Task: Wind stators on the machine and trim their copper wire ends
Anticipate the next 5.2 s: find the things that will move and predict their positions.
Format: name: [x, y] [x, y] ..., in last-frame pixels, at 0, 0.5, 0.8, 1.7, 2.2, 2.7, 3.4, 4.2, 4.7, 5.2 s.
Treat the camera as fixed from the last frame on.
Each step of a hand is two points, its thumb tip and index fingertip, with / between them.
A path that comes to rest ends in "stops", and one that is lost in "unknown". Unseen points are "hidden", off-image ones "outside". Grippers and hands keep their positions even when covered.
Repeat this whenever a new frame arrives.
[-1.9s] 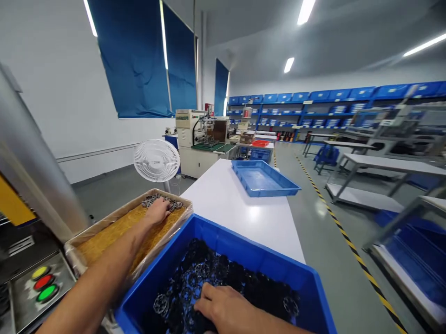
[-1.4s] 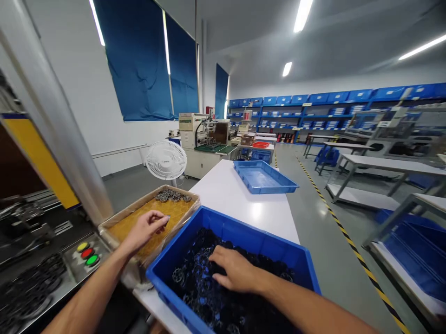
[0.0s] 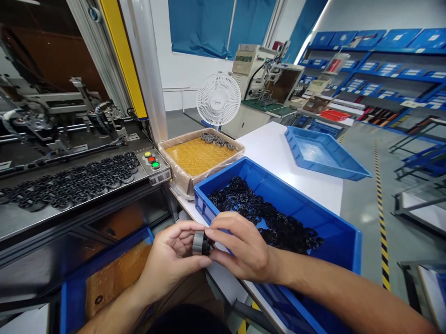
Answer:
silver metal stator core: [198, 243] [198, 245] [197, 250] [185, 234] [166, 237] [200, 252] [194, 257] [30, 211] outside hidden
black plastic stator end cap: [206, 244] [206, 246] [206, 253] [184, 239] [159, 240] [193, 253] [189, 257] hidden hidden hidden
black plastic stator end cap: hidden hidden hidden hidden [231, 193] [207, 252] [202, 258] hidden hidden hidden
left hand: [212, 263]/[205, 229] [211, 269]/[206, 232] [211, 274]/[205, 236] [188, 240]/[191, 226] [176, 254]/[175, 222] [212, 273]/[209, 234] [211, 283]/[210, 237] [47, 213]/[50, 202] outside [161, 145]/[157, 135]
right hand: [213, 251]/[207, 236] [212, 258]/[207, 239] [212, 266]/[208, 244] [238, 193]/[238, 190] [228, 196]/[225, 191] [215, 246]/[209, 245] [211, 265]/[201, 253] unknown

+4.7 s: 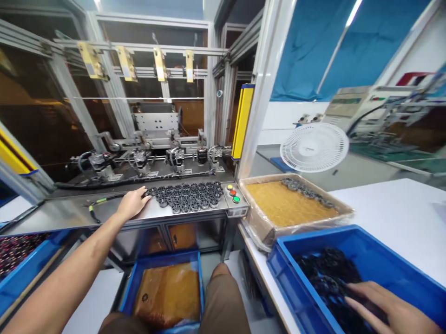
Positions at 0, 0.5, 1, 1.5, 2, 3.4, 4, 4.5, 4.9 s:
silver metal stator core: hidden hidden hidden [297, 205] [277, 319] outside outside outside [264, 302]
black plastic stator end cap: hidden hidden hidden hidden [313, 330] outside outside outside [263, 310]
left hand: [151, 196]/[148, 191] [251, 189]/[248, 179] [303, 200]/[299, 194] [314, 212]/[305, 205] outside/[285, 309] outside/[304, 325] outside/[303, 331] outside/[295, 329] [273, 320]/[271, 293]

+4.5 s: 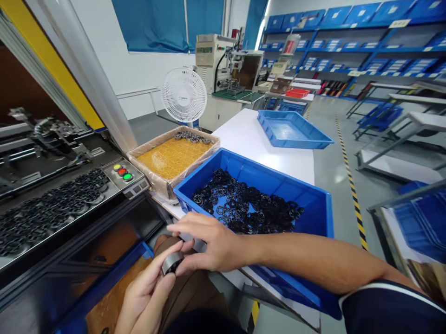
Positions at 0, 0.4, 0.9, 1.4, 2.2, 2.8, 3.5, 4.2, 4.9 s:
silver metal stator core: [171, 262] [153, 249] [138, 260] [166, 268] [161, 271] [163, 271] outside outside hidden
black plastic stator end cap: [174, 267] [153, 256] [131, 266] [159, 271] [153, 275] [156, 273] hidden hidden hidden
black plastic stator end cap: hidden hidden [208, 187] [178, 263] [169, 270] [168, 272] hidden hidden hidden
left hand: [174, 271]/[179, 245] [161, 256]/[161, 236] [156, 268]/[149, 236] [183, 282]/[171, 245] [180, 289]/[171, 247] [175, 288]/[174, 242] outside outside [195, 149]/[194, 143]
right hand: [175, 275]/[167, 229] [215, 190]/[215, 186] [204, 195]/[209, 195] [181, 268]/[178, 273] [180, 272]/[162, 264] [177, 284]/[158, 256] [184, 240]/[168, 220] [222, 211]/[217, 202] [240, 225]/[234, 224]

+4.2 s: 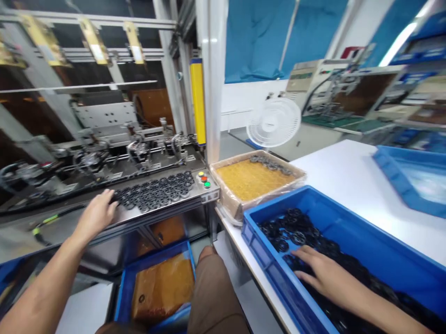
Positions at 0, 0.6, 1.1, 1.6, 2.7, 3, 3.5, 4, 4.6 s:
silver metal stator core: hidden hidden hidden [283, 205] [247, 306] [249, 303] [250, 304] [248, 304] [252, 306]
left hand: [120, 198]/[120, 189] [271, 179]/[271, 173] [296, 177]/[294, 171] [291, 212]/[281, 201] outside/[258, 288] outside/[260, 286] outside/[261, 286] outside/[261, 287] [257, 316]/[263, 288]
right hand: [295, 267]/[288, 251] [322, 305]/[309, 296] unknown

